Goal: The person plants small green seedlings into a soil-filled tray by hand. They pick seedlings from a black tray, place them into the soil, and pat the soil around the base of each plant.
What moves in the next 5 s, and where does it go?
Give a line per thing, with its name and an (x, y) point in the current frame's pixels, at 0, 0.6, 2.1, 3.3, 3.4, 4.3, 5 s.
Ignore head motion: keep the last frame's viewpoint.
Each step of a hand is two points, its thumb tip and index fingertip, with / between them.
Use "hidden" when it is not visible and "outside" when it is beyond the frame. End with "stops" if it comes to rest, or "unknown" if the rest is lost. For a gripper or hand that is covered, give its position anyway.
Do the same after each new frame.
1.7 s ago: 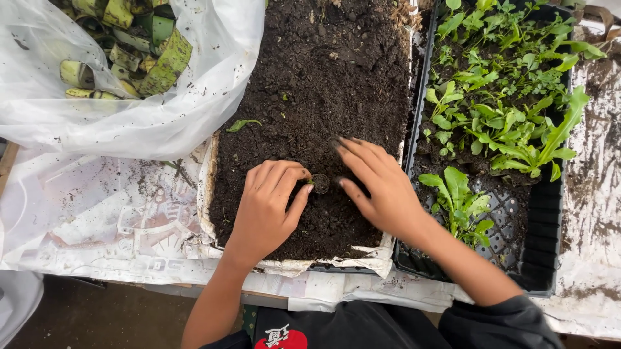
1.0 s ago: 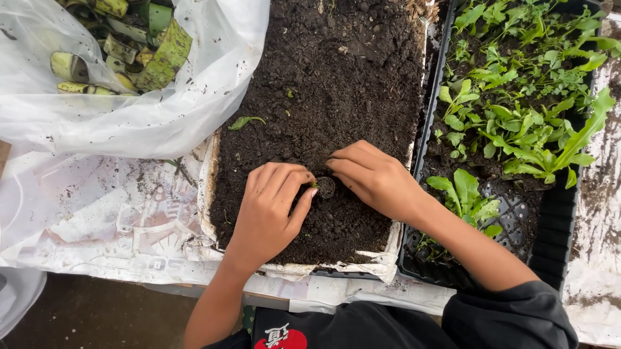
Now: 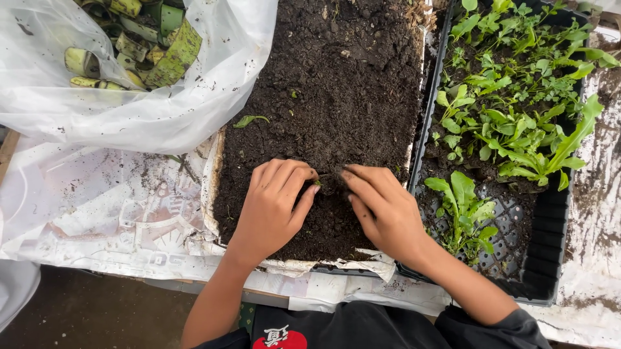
small leaf pot with soil and seedling: (328, 184) (328, 184) (330, 182) (491, 215) (489, 210) (472, 170) (445, 159)
left hand: (315, 185)/(317, 181) (315, 185)/(317, 181) (291, 180)/(317, 171) (486, 201)/(491, 203) (487, 195)/(488, 196) (491, 152)/(482, 158) (445, 148)/(437, 140)
right hand: (352, 193)/(342, 178) (349, 204)/(344, 177) (345, 193)/(345, 169) (500, 228)/(510, 212) (498, 224)/(508, 207) (465, 182)/(481, 169) (428, 174)/(450, 164)

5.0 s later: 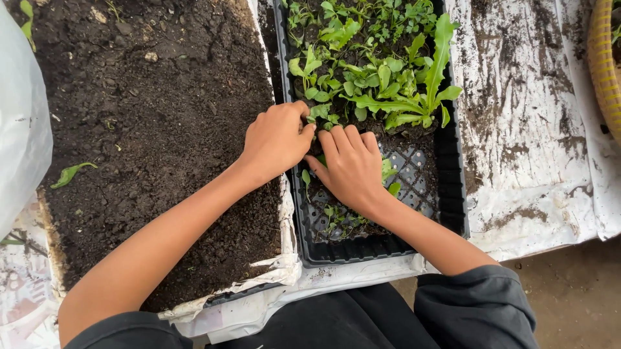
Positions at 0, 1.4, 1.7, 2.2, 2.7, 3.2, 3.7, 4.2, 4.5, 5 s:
small rolled banana-leaf pot: hidden hidden hidden hidden hidden outside outside (5, 239) (163, 229) (206, 195)
left hand: (309, 125)/(305, 116) (263, 165)/(269, 156) (244, 194)/(250, 189) (138, 242)/(158, 240) outside outside outside outside (99, 248)/(128, 230) (182, 219)/(185, 194)
right hand: (309, 155)/(324, 138) (332, 176)/(343, 161) (334, 183)/(338, 179) (230, 207)/(242, 211) (119, 203)/(97, 198) outside outside outside (159, 236)/(156, 220) (208, 200)/(207, 196)

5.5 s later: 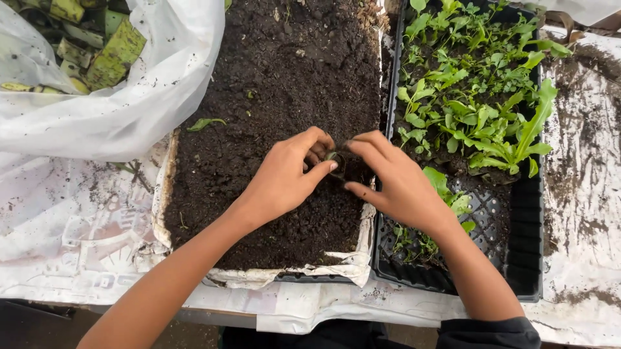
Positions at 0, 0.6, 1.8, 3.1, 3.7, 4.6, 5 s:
left hand: (332, 163)/(333, 148) (330, 165)/(333, 160) (328, 169)/(332, 156) (330, 170)/(325, 155) (327, 168)/(322, 147) (393, 248)/(394, 236) (412, 247)/(418, 233)
right hand: (352, 185)/(347, 150) (346, 176)/(345, 161) (344, 178)/(344, 159) (343, 164)/(344, 159) (345, 162)/(345, 160) (454, 231)/(448, 226) (457, 243)/(457, 244)

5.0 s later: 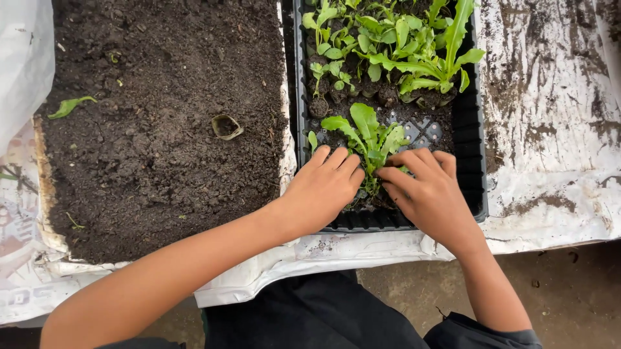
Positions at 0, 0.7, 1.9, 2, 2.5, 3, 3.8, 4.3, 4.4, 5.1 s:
small green seedling with lobed leaves: hidden hidden hidden hidden (337, 173) (319, 175) (286, 155) (282, 154) (272, 159) (264, 159)
left hand: (347, 193)/(350, 177) (335, 166)/(348, 157) (345, 160)/(346, 159) (342, 156)/(347, 158) (327, 164)/(339, 155) (298, 179)/(315, 163) (285, 158)/(288, 144) (285, 178)/(286, 157) (280, 184)/(286, 159) (276, 175)/(282, 166)
right hand: (387, 180)/(385, 181) (364, 178)/(371, 184) (373, 173)/(363, 162) (359, 181)/(354, 166) (334, 181)/(333, 182) (333, 175)/(330, 174) (299, 166)/(303, 162) (291, 177)/(291, 177) (289, 182)/(291, 184) (285, 187)/(283, 184)

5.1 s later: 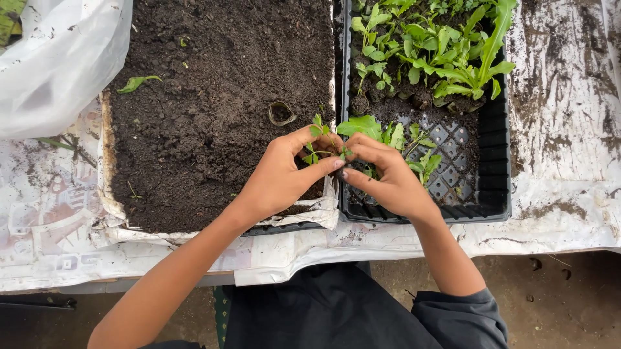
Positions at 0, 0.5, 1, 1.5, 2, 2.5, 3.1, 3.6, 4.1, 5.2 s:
small green seedling with lobed leaves: (325, 143) (309, 141) (261, 96) (254, 79) (254, 80) (263, 95) (267, 101) stops
left hand: (339, 158)/(342, 151) (320, 150)/(327, 144) (269, 95)/(275, 89) (269, 75)/(272, 68) (268, 80)/(269, 68) (269, 97)/(271, 89) (272, 101)/(275, 99) (270, 99)/(276, 96) (268, 98)/(275, 91) (268, 101)/(272, 96)
right hand: (340, 172)/(338, 169) (323, 161)/(320, 162) (324, 126)/(320, 106) (311, 131)/(306, 104) (312, 135)/(305, 103) (312, 133)/(304, 105) (316, 136)/(304, 110) (312, 119)/(302, 111) (299, 113)/(291, 90) (293, 166)/(287, 145)

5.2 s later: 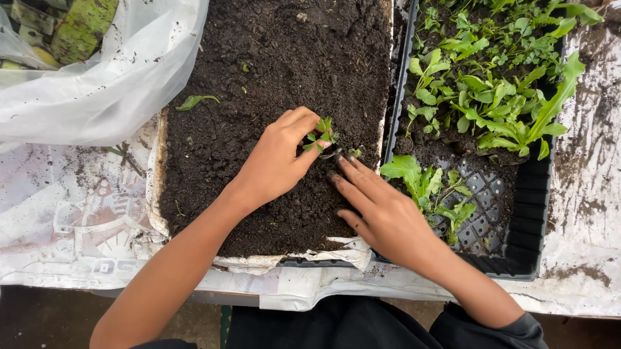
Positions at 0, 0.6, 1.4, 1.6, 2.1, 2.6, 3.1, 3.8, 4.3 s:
left hand: (322, 139)/(325, 133) (323, 140)/(326, 133) (323, 138)/(324, 133) (321, 138)/(324, 133) (323, 138)/(327, 132) (320, 137)/(322, 118) (314, 138)/(320, 112) (313, 131)/(319, 107) (311, 129)/(319, 112)
right hand: (337, 207)/(333, 184) (359, 183)/(350, 175) (355, 176)/(340, 158) (340, 180)/(332, 154) (344, 175)/(338, 159) (366, 132)/(347, 120) (363, 140)/(344, 136) (367, 146)/(355, 145) (383, 140)/(369, 133)

